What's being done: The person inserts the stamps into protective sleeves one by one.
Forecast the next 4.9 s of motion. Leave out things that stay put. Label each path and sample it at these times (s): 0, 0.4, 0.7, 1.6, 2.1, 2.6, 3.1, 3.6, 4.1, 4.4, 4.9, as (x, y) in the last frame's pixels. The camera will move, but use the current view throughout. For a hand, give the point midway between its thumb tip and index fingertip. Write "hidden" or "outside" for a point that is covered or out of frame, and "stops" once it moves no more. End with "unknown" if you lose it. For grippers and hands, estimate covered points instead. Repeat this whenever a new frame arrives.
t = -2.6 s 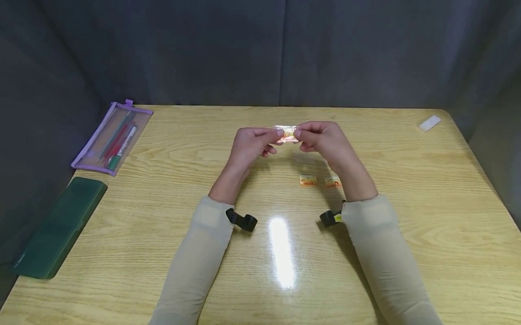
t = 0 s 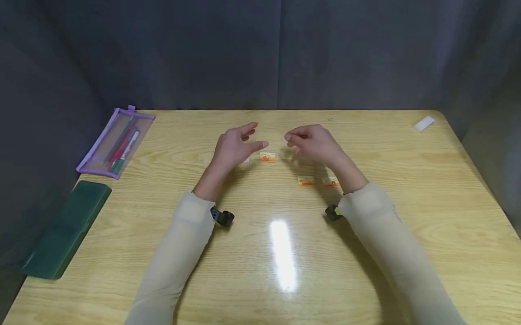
yellow and orange stamp: (306, 181) (306, 181) (306, 181) (306, 181) (307, 183) (313, 155) (303, 130) stops
clear protective sleeve: (303, 161) (303, 161) (303, 161) (303, 161) (304, 162) (293, 152) (279, 132) (277, 126) (277, 128) (274, 124) (278, 132)
left hand: (264, 135) (268, 136) (271, 141) (299, 157) (296, 160) (290, 150) (277, 131) (272, 131) (270, 128) (270, 127) (274, 132)
right hand: (286, 138) (310, 143) (317, 154) (310, 179) (310, 183) (314, 158) (306, 133) (302, 131) (303, 129) stops

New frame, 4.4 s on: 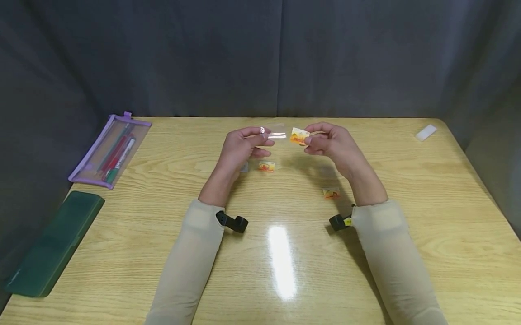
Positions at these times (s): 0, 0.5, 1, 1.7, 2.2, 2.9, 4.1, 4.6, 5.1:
left hand: (269, 135) (273, 140) (271, 137) (275, 139) (276, 141) (276, 139) (274, 138) (275, 139) (278, 142)

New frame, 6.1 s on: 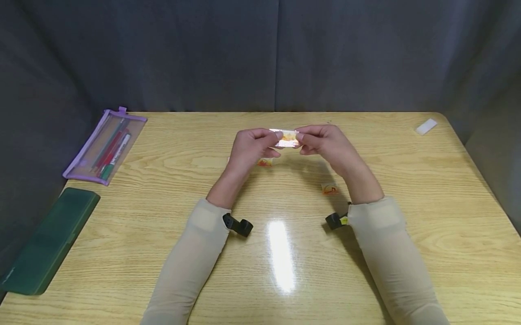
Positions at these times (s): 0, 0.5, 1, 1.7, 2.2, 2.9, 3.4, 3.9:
yellow and orange stamp: (288, 138) (287, 135) (286, 137) (286, 138) (287, 139) (288, 138) (292, 144) (293, 153)
clear protective sleeve: (284, 138) (283, 135) (284, 137) (284, 138) (285, 139) (287, 138) (292, 144) (293, 153)
left hand: (281, 138) (279, 134) (281, 135) (282, 136) (282, 137) (278, 135) (282, 145) (283, 151)
right hand: (295, 137) (298, 136) (295, 138) (295, 138) (296, 138) (298, 137) (301, 144) (302, 151)

